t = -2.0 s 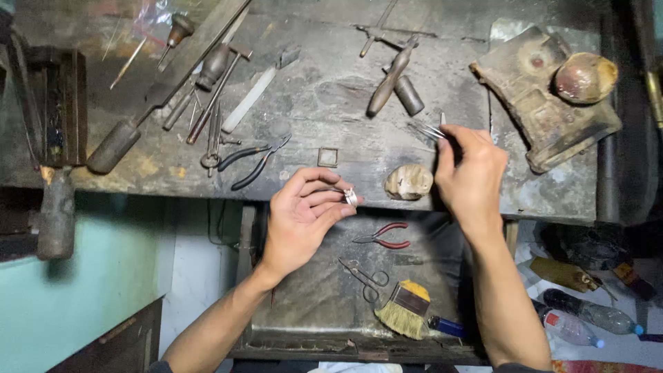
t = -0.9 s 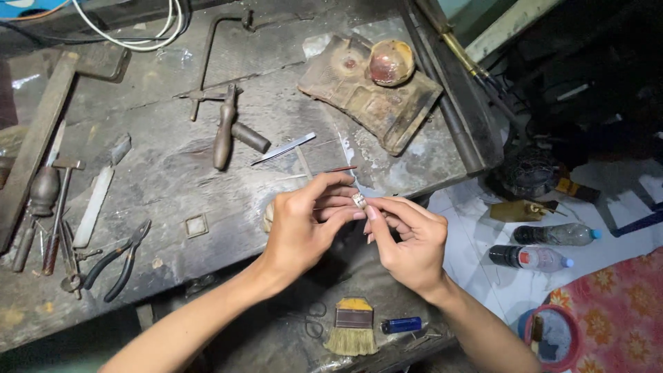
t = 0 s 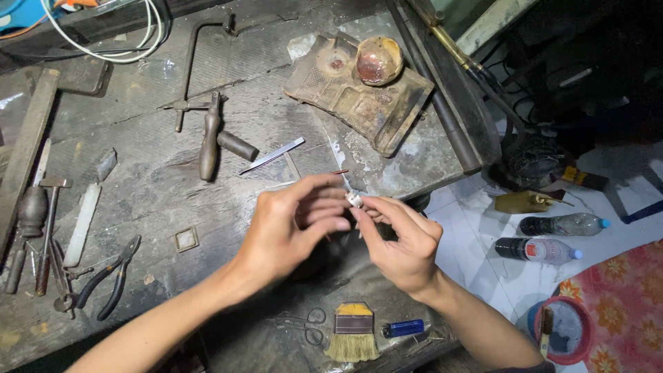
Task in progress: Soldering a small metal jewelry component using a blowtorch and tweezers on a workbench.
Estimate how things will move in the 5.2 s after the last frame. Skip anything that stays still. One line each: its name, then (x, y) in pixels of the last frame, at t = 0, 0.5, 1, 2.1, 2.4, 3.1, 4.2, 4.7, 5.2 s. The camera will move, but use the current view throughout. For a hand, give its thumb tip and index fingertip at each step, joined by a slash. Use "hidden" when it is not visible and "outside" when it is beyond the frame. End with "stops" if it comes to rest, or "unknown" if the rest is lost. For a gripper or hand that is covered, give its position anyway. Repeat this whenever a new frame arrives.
small silver ring: (354, 199) (393, 133) (373, 139) stops
left hand: (349, 226)/(343, 181) (297, 111)/(311, 69) (294, 96)/(323, 41) (297, 93)/(329, 37) (299, 93)/(327, 24) (218, 287)/(241, 230) (206, 362)/(202, 342) stops
right hand: (358, 207)/(361, 200) (397, 143)/(397, 135) (377, 145)/(379, 140) (374, 147)/(378, 141) (373, 148)/(381, 137) (376, 146)/(376, 140) (374, 148)/(379, 140) (374, 147)/(378, 140) (377, 150)/(384, 137)

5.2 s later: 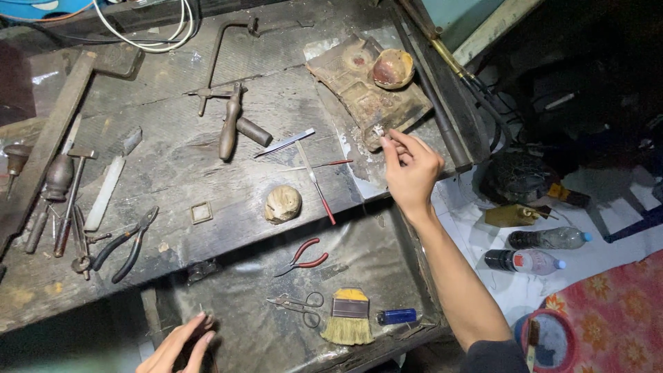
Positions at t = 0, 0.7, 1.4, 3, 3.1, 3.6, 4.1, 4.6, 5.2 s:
steel tweezers: (285, 143) (285, 143) (285, 143) (285, 143) (285, 143) (285, 143) (285, 143) (285, 143) (201, 155)
long red-handled needle file: (315, 182) (303, 146) (288, 99) (288, 99) (288, 99) (288, 99) (268, 91) (225, 87) (232, 104)
short red-handled needle file: (318, 166) (318, 166) (318, 166) (318, 166) (318, 166) (316, 158) hidden hidden (214, 106)
short dark metal cylinder: (255, 132) (255, 132) (258, 131) (86, 186) stops
wooden-handled jeweler's saw: (235, 99) (235, 99) (235, 99) (235, 99) (235, 99) (235, 94) (222, 115) (197, 112) (184, 110)
left hand: (210, 331)/(206, 314) (217, 336)/(206, 316) (214, 338)/(204, 314) (299, 355)/(317, 346) (265, 294)/(298, 284) (245, 148)/(246, 152) (203, 148)/(202, 119) (177, 142)/(176, 131) (193, 161)/(188, 158)
right hand: (382, 141)/(389, 130) (324, 171)/(319, 154) (263, 149)/(283, 147) (310, 354)/(276, 328) (333, 307)/(317, 288) (339, 168)/(331, 161) (299, 127)/(294, 105) (249, 111)/(251, 107) (380, 265)/(377, 256)

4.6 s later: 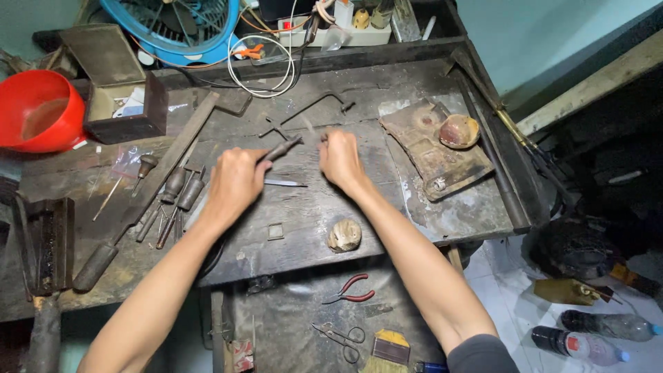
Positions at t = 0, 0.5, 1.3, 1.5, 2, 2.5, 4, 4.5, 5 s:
steel tweezers: (282, 183) (284, 180) (260, 179) stops
long red-handled needle file: (310, 127) (314, 141) stops
brass blowtorch: (501, 113) (501, 113) (501, 113) (501, 113) (506, 112) (544, 158) (522, 227) (548, 248) (523, 258)
left hand: (268, 167)/(268, 158) (279, 184)/(275, 181) (268, 289)/(293, 269) (262, 296)/(281, 276) (251, 308)/(271, 297) (345, 327)/(372, 314) (527, 271)/(540, 277) (524, 291)/(516, 256) (515, 315)/(521, 291)
right hand: (325, 149)/(327, 145) (432, 307)/(430, 297) (530, 213)/(530, 205) (529, 185)/(531, 177) (517, 140)/(536, 138) (550, 201)/(565, 204) outside outside (603, 268)/(582, 274)

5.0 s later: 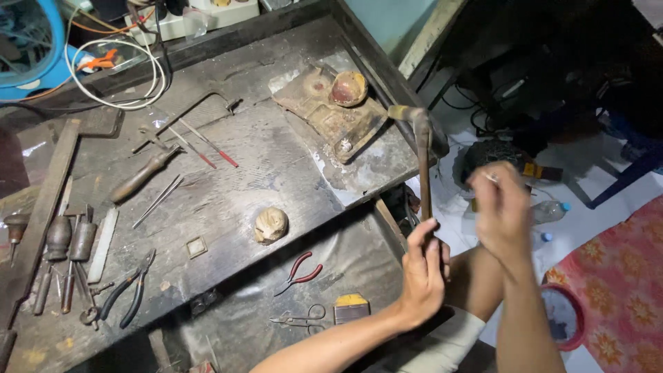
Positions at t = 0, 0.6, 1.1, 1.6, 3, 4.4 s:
brass blowtorch: (425, 192) (429, 198) (428, 198) (416, 202) (397, 200) (390, 201)
blue lighter: hidden (409, 142) (405, 151) (384, 251) (381, 289) (381, 289)
left hand: (434, 244)/(433, 221) (436, 249)/(436, 237) (437, 251)/(435, 238) (436, 252)/(429, 237) (318, 293)/(344, 278) (308, 288)/(333, 278)
right hand: (488, 178)/(476, 188) (397, 140)/(403, 128) (390, 151)/(396, 137) (399, 233)/(385, 227) (418, 235)/(420, 226) (416, 235)/(417, 227)

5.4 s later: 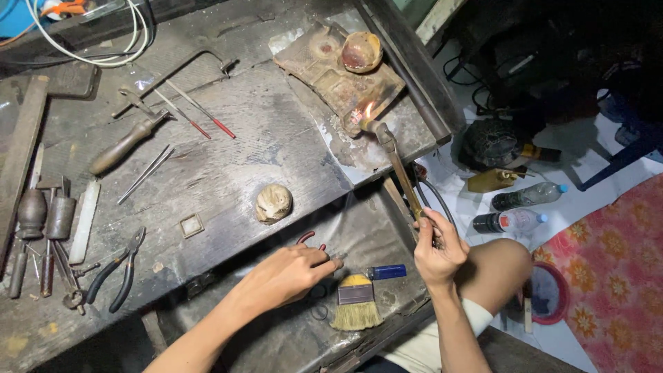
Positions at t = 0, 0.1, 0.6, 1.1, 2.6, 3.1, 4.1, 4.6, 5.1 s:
brass blowtorch: (405, 183) (404, 185) (404, 185) (404, 185) (423, 176) (424, 173) (426, 172) stops
right hand: (425, 218)/(428, 211) (424, 218)/(428, 211) (425, 220)/(428, 213) (424, 219)/(428, 211) (445, 212)/(449, 204) (447, 210)/(451, 203) stops

